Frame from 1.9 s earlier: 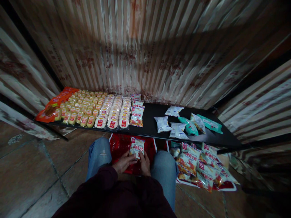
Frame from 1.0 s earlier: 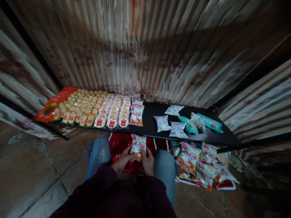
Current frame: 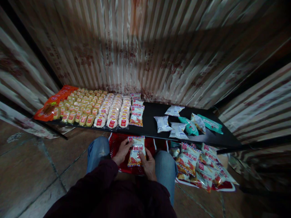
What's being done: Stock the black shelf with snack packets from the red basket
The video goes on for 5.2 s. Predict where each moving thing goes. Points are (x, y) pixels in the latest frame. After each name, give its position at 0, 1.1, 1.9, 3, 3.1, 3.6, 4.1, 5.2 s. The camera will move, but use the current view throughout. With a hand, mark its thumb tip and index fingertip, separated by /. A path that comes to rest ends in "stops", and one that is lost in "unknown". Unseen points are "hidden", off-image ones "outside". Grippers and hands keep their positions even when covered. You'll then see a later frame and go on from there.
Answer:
white and orange snack packet with striped edges: (136, 151) (135, 149) (133, 151) (133, 150) (133, 150) (137, 149) (141, 151) (148, 140)
left hand: (135, 141)/(134, 140) (136, 148)/(137, 145) (132, 148)/(135, 147) (132, 147)/(136, 146) (132, 147)/(135, 147) (132, 147)/(135, 147) (139, 152)/(138, 143) (147, 138)/(144, 134)
right hand: (140, 152)/(141, 147) (140, 154)/(140, 146) (142, 155)/(140, 149) (138, 155)/(137, 147) (136, 155)/(137, 147) (134, 156)/(140, 145) (142, 153)/(145, 145) (150, 142)/(149, 136)

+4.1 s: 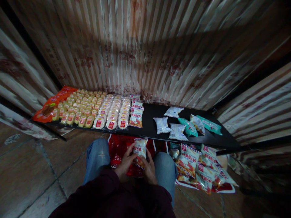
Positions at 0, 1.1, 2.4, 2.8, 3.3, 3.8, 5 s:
white and orange snack packet with striped edges: (140, 152) (147, 141) (151, 120) (153, 114) (154, 113) (154, 112) (152, 106)
left hand: (138, 154)/(137, 145) (146, 139)/(144, 135) (147, 120)/(146, 117) (149, 116)/(147, 111) (149, 117)/(148, 111) (151, 117)/(148, 110) (152, 112)/(151, 108)
right hand: (142, 155)/(145, 147) (149, 143)/(148, 137) (152, 123)/(155, 120) (153, 118)/(155, 115) (154, 117)/(155, 115) (154, 116)/(156, 113) (153, 109)/(154, 107)

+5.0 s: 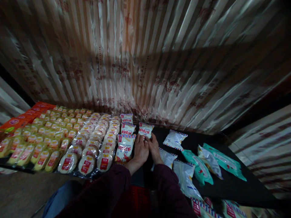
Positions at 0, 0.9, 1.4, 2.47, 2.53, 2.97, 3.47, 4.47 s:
white and orange snack packet with striped edges: (145, 131) (142, 124) stops
left hand: (145, 142)/(144, 135) (145, 134)/(143, 130) (145, 133)/(143, 129) (144, 134)/(142, 129) (144, 134)/(142, 129) (144, 135)/(142, 130) (146, 138)/(146, 129) (126, 130)/(124, 123)
right hand: (146, 136)/(148, 132) (146, 129)/(147, 126) (145, 128)/(146, 125) (144, 127)/(144, 125) (144, 128)/(144, 125) (146, 129)/(148, 127) (144, 129)/(144, 125) (135, 126)/(135, 124)

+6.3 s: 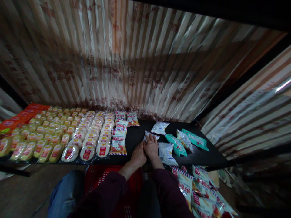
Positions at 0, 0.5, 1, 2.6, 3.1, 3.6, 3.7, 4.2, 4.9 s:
white and orange snack packet with striped edges: (151, 139) (146, 151) (141, 157) (136, 175) (136, 179) (133, 180) (133, 178) (129, 187) (139, 184)
left hand: (143, 154)/(144, 143) (136, 169)/(139, 156) (133, 171)/(133, 164) (127, 186)/(125, 172) (129, 189)/(128, 177) (128, 183)/(123, 169) (128, 182)/(122, 168) (126, 193)/(123, 177) (133, 185)/(131, 176)
right hand: (145, 142)/(145, 136) (140, 154)/(140, 147) (137, 161)/(136, 154) (139, 178)/(137, 167) (139, 181)/(137, 173) (139, 183)/(137, 171) (138, 181)/(136, 169) (131, 195)/(132, 178) (142, 190)/(141, 177)

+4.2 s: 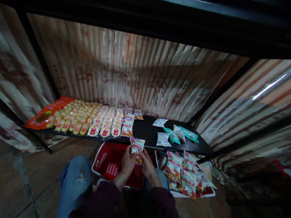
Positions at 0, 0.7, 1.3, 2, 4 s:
white and orange snack packet with striped edges: (137, 150) (144, 150) (142, 145) (143, 141) (149, 143)
left hand: (135, 154)/(133, 146) (139, 150)/(138, 147) (140, 145)/(139, 144) (142, 141)/(140, 141) unknown
right hand: (139, 150)/(139, 146) (146, 150)/(145, 146) (146, 146)/(145, 141) (147, 142)/(146, 138) (154, 148)/(152, 142)

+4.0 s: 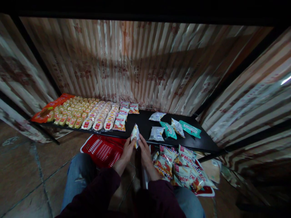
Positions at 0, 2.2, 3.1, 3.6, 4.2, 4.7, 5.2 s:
white and orange snack packet with striped edges: (135, 136) (137, 129) (137, 117) (138, 113) (134, 112) stops
right hand: (139, 141)/(139, 135) (139, 131)/(140, 128) (138, 121)/(139, 118) (138, 117)/(142, 115) (136, 116)/(139, 114) (136, 117)/(138, 114) (136, 121)/(138, 117)

